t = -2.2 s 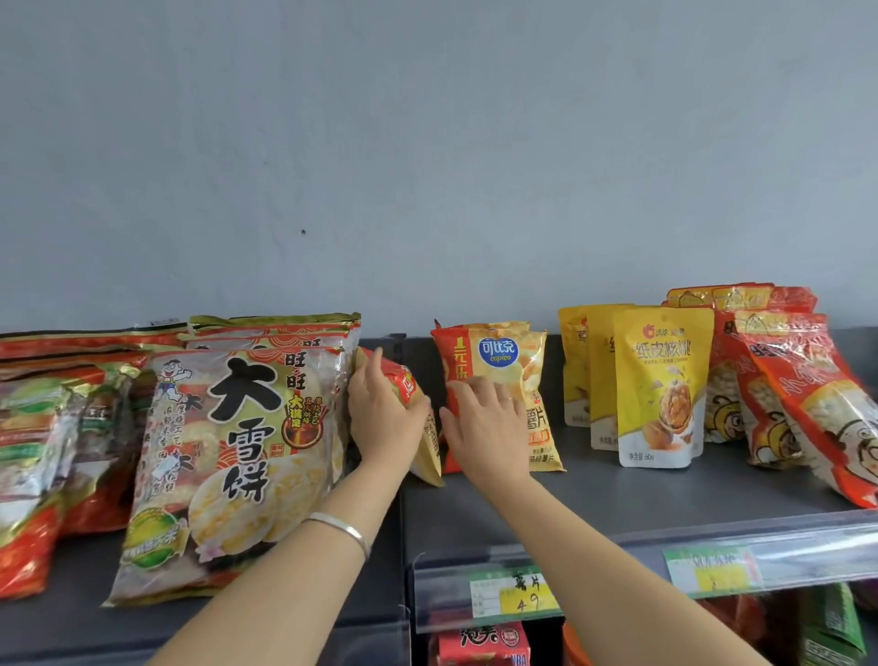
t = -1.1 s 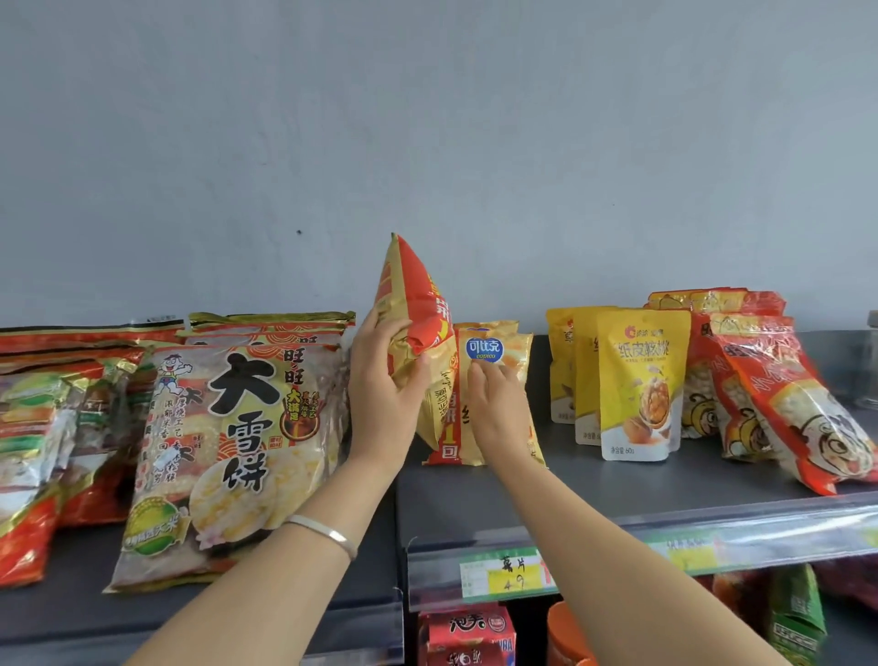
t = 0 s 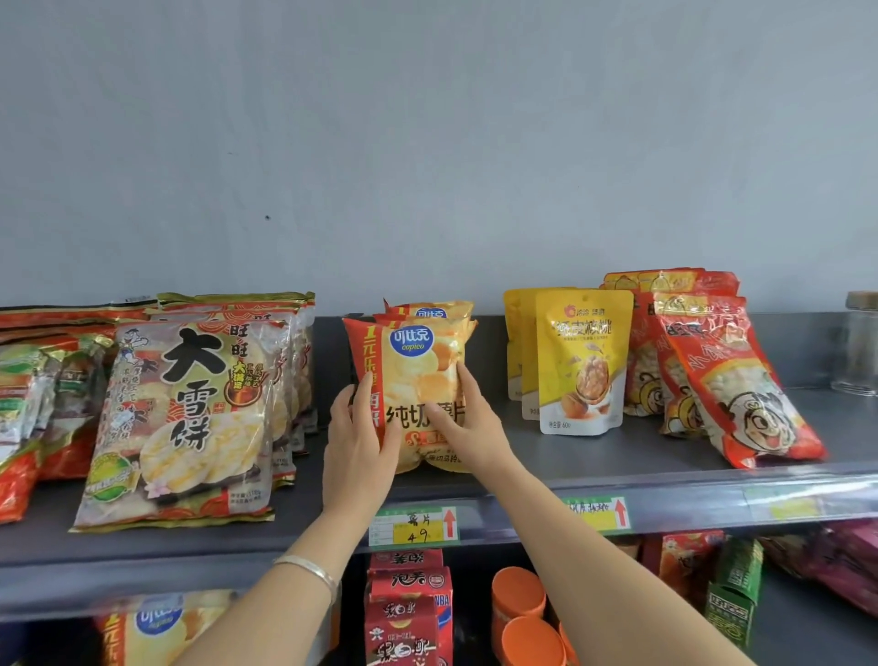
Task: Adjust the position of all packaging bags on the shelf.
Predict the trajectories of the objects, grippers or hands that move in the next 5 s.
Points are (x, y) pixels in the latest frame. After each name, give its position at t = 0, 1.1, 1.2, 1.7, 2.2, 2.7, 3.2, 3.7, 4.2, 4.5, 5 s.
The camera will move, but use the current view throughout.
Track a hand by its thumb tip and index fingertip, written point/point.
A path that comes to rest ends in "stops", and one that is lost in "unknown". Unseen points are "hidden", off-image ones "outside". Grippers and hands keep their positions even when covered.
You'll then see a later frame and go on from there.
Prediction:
yellow walnut pouch: (513, 346) (513, 346) (513, 346) (513, 346) (513, 346) (513, 346) (513, 346) (513, 346) (543, 290) stops
left hand: (395, 413)/(364, 368) (574, 403)/(559, 358) (573, 398)/(548, 352) (565, 402)/(531, 355) (564, 406)/(532, 354) (579, 362)/(558, 314) (555, 270)/(551, 260) (534, 271)/(537, 270) (520, 292)/(520, 293) (509, 292)/(508, 292) (515, 291)/(516, 289)
right hand: (418, 398)/(454, 359) (601, 384)/(616, 368) (602, 383)/(621, 369) (584, 393)/(624, 374) (596, 375)/(623, 356) (621, 338)/(640, 308) (613, 260)/(599, 248) (566, 279)/(554, 277) (555, 294)/(550, 295) (540, 291)/(534, 289) (541, 293)/(536, 291)

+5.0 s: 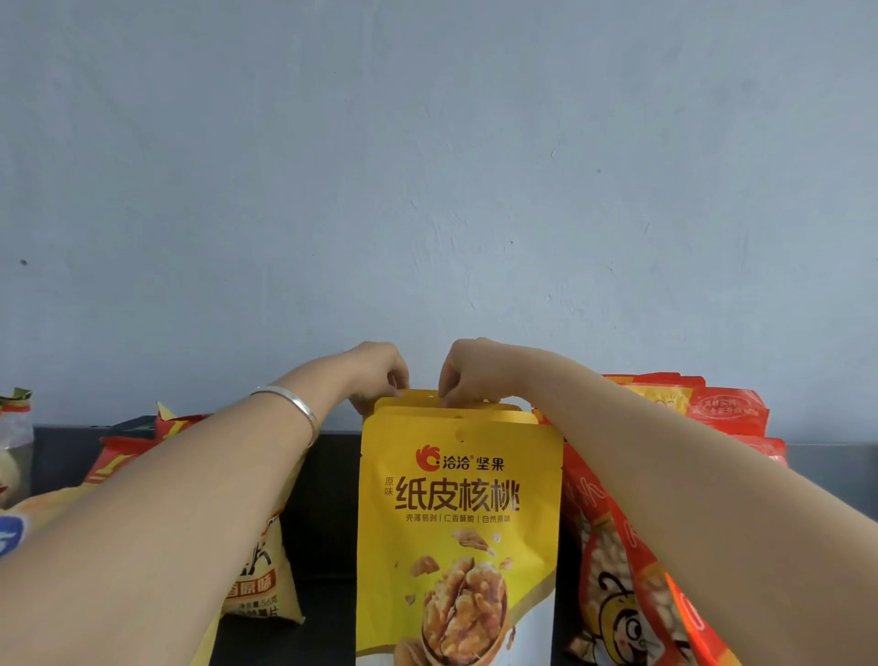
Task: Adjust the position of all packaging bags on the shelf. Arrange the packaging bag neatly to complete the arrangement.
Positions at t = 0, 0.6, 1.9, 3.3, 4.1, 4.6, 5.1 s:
yellow walnut pouch: (457, 412) (450, 408) (449, 412) (530, 501) stops
yellow walnut pouch: (428, 397) hidden hidden (518, 465) stops
yellow walnut pouch: hidden hidden hidden (782, 532) (782, 532) (736, 527) (717, 527)
red mini bun snack bag: (700, 597) (700, 597) (700, 597) (734, 664) (707, 658) (659, 646) (659, 653)
left hand: (403, 393)/(409, 389) (429, 395)/(424, 395) (435, 382)/(432, 398) (821, 443)/(805, 446) (809, 518)/(790, 478) (790, 503)/(774, 429) (791, 495)/(779, 424)
right hand: (434, 403)/(433, 396) (444, 408)/(449, 409) (415, 433)/(433, 438) (842, 462)/(813, 471) (797, 510)/(777, 489) (709, 503)/(705, 501) (697, 455)/(681, 465)

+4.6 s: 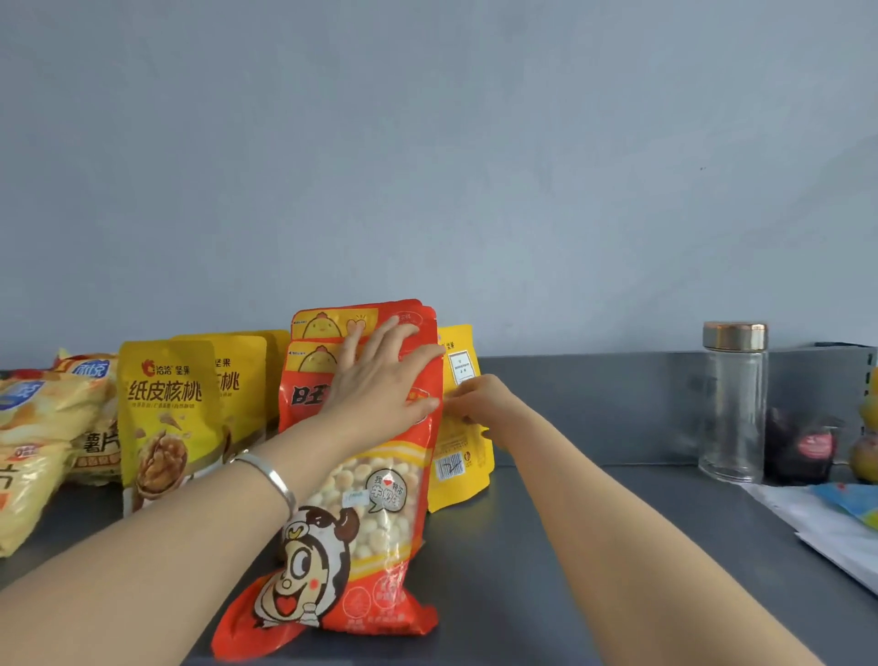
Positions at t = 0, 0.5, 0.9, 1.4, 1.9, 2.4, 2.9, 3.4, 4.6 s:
yellow walnut pouch: (457, 419) (462, 422) (517, 386) (478, 356) (217, 353) (158, 449) (165, 451) (129, 462) (114, 459)
red mini bun snack bag: (350, 494) (349, 498) (352, 499) (333, 488) (333, 488) (333, 488) (333, 488) (333, 488) (333, 468)
left hand: (440, 390)/(445, 335) (440, 384)/(448, 331) (456, 370)/(460, 320) (447, 353)/(472, 342) (151, 327)/(164, 322) (86, 445)/(93, 423) (67, 466)/(79, 464) (66, 481)/(35, 465) (300, 547)/(288, 435)
right hand: (435, 401)/(445, 401) (442, 365)/(461, 378) (542, 330)/(545, 344) (441, 279)/(439, 279) (202, 266)/(247, 293) (184, 446)/(169, 432) (184, 513)/(187, 504) (171, 501)/(212, 446) (351, 478)/(396, 450)

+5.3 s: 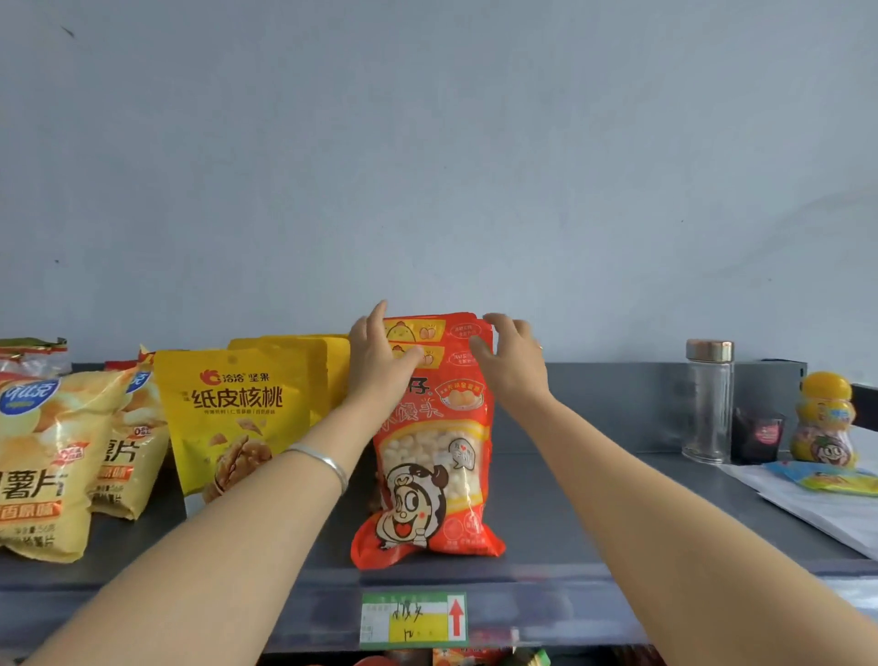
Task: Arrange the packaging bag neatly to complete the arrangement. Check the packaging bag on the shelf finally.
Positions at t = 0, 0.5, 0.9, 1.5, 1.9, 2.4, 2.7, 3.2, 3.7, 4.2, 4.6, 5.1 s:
red mini bun snack bag: (429, 453) (429, 453) (429, 453) (429, 453) (430, 459) (431, 455) (431, 426) (433, 423) (433, 422) (434, 426) (444, 406) (431, 414)
left hand: (419, 337)/(382, 296) (396, 310)/(379, 311) (401, 313)/(391, 311) (401, 297)/(392, 290) (416, 377)/(401, 349) (443, 492)/(372, 425) (445, 483)/(374, 409) (431, 517)/(398, 453) (433, 499)/(372, 420) (431, 508)/(370, 420) (409, 454)/(398, 420) (404, 466)/(389, 442)
right hand: (477, 333)/(486, 314) (459, 309)/(442, 302) (464, 314)/(462, 319) (468, 300)/(469, 294) (485, 389)/(497, 364) (448, 446)/(453, 465) (458, 431)/(466, 416) (416, 496)/(446, 430) (423, 488)/(456, 426) (448, 540)/(471, 467) (434, 506)/(470, 450) (445, 471)/(463, 463)

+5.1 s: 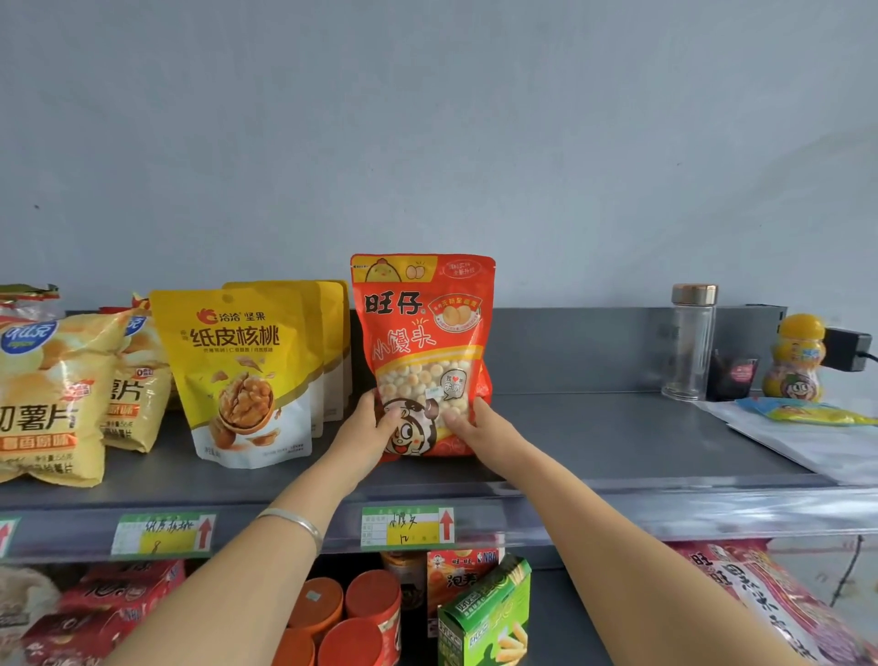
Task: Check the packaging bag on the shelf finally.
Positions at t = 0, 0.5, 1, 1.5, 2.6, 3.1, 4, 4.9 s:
yellow and red potato chip bag: (38, 398) (38, 398) (38, 398) (38, 398) (38, 398) (48, 395) (77, 395) (76, 399)
yellow walnut pouch: (236, 376) (236, 376) (236, 376) (248, 376) (264, 373) (253, 373) stops
red mini bun snack bag: (424, 356) (425, 383) (424, 380) (426, 378) (426, 378) (426, 378) (426, 378) hidden
left hand: (399, 401)/(384, 381) (393, 400)/(384, 375) (368, 415)/(367, 388) (215, 413)/(190, 369) (205, 424)/(173, 365) (8, 414)/outside (18, 416)/outside outside
right hand: (437, 405)/(455, 399) (447, 399)/(476, 377) (430, 397)/(440, 374) (296, 409)/(319, 373) (274, 400)/(291, 393) (65, 419)/(123, 384) (72, 414)/(133, 373) outside

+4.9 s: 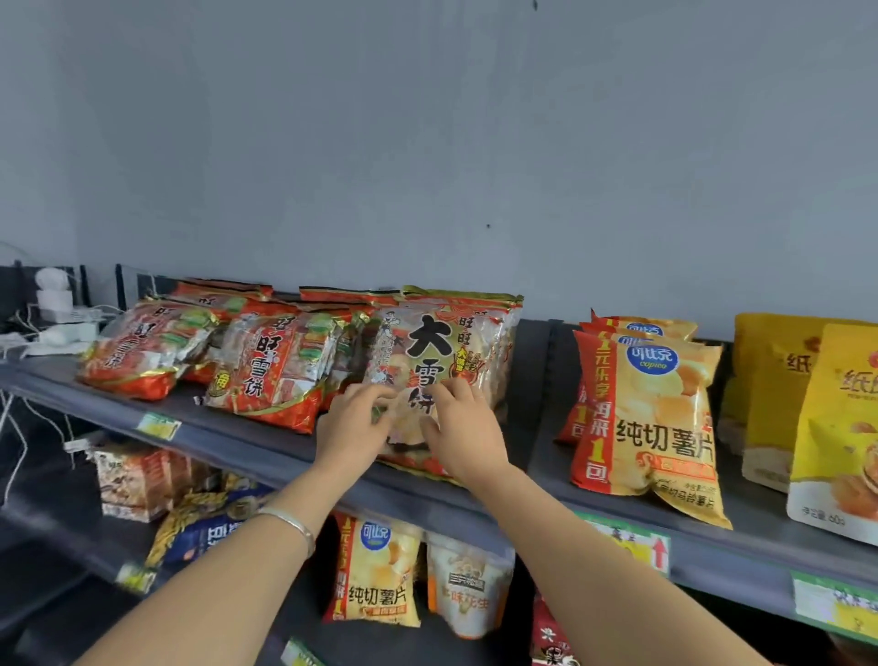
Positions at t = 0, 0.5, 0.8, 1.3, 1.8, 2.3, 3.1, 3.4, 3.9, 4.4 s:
red rice cracker bag: (279, 364) (279, 364) (281, 371) (287, 380) (310, 387) (316, 396) (291, 384) (282, 377) stops
large pale snow cracker bag: (428, 389) (428, 389) (428, 389) (428, 389) (428, 389) (428, 389) (428, 389) (408, 393) (424, 398) (411, 392)
left hand: (391, 406)/(395, 392) (300, 391)/(306, 375) (270, 367)/(274, 348) (264, 325)/(259, 302) (273, 320)/(264, 309) (277, 305)/(286, 311) (322, 307)/(327, 288) (366, 334)/(373, 301) (411, 376)/(388, 339) (350, 350)/(355, 328)
right hand: (426, 412)/(427, 387) (323, 390)/(331, 373) (298, 356)/(305, 337) (290, 315)/(290, 301) (314, 305)/(315, 312) (323, 303)/(330, 304) (349, 288)/(360, 283) (403, 306)/(423, 292) (445, 345)/(494, 316) (362, 333)/(378, 311)

